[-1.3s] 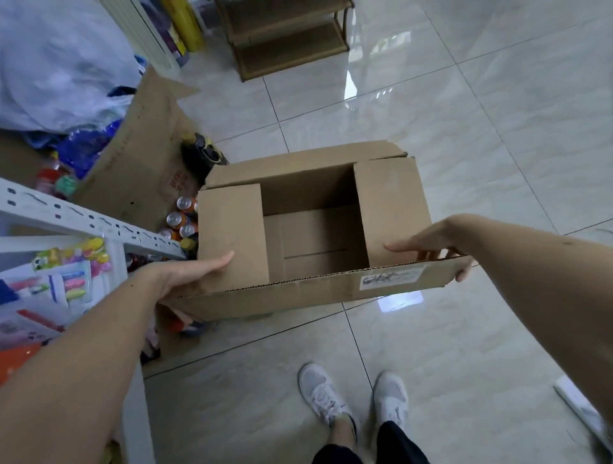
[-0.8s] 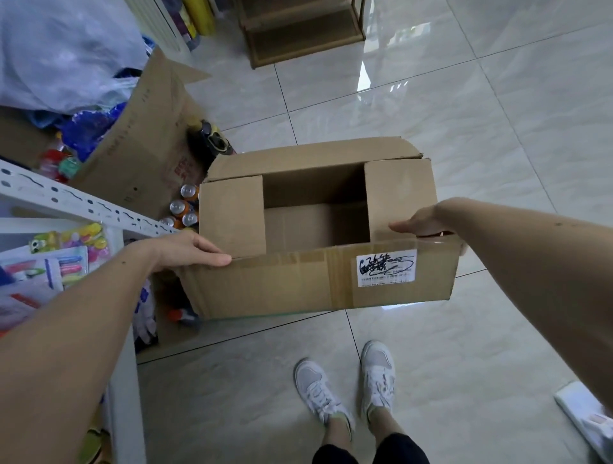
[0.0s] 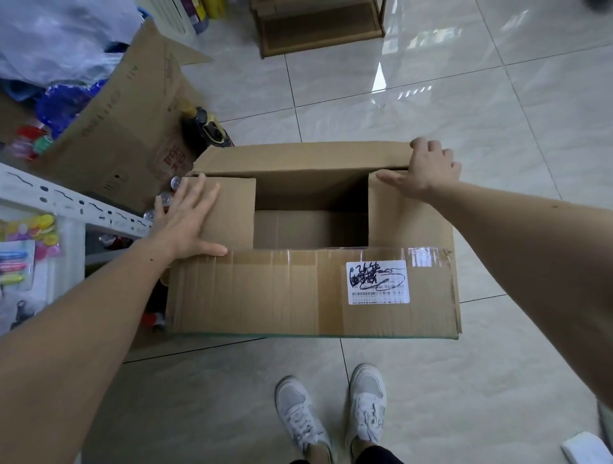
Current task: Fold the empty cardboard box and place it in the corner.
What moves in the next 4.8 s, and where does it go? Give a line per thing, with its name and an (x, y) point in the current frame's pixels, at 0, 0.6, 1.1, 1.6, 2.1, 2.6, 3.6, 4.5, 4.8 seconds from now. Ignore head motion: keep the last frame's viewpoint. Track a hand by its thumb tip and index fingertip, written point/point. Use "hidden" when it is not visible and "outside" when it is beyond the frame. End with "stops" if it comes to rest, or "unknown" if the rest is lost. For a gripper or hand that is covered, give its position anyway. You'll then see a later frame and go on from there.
brown cardboard box with white label: (314, 241) (315, 242) (314, 243) (313, 247) (315, 251) (314, 251) (363, 181) outside outside
left hand: (226, 251)/(216, 181) (230, 252)/(223, 182) (231, 256)/(203, 168) (224, 254)/(176, 169) (217, 245)/(187, 205) (204, 233)/(166, 223) (186, 170)/(145, 173) outside outside
right hand: (378, 172)/(413, 149) (394, 139)/(428, 151) (401, 115)/(443, 128) (452, 135)/(452, 153) (420, 210)/(459, 199) (419, 217)/(438, 236) (533, 105)/(536, 147) outside outside

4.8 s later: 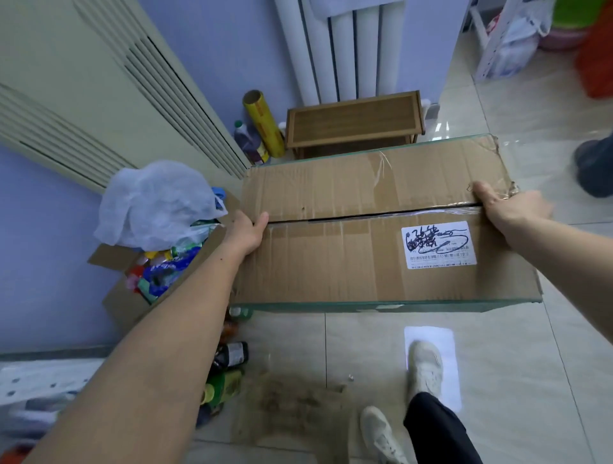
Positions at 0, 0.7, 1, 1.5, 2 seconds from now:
brown cardboard box with white label: (380, 225) (369, 88) (360, 66) (356, 62) (355, 62)
left hand: (265, 211)/(236, 211) (280, 90)/(261, 103) (282, 62)/(260, 72) (290, 62)/(266, 68) (291, 63)/(265, 65)
right hand: (476, 179)/(503, 210) (437, 35)/(455, 65) (421, 22)/(437, 49) (413, 21)/(427, 45) (412, 22)/(431, 44)

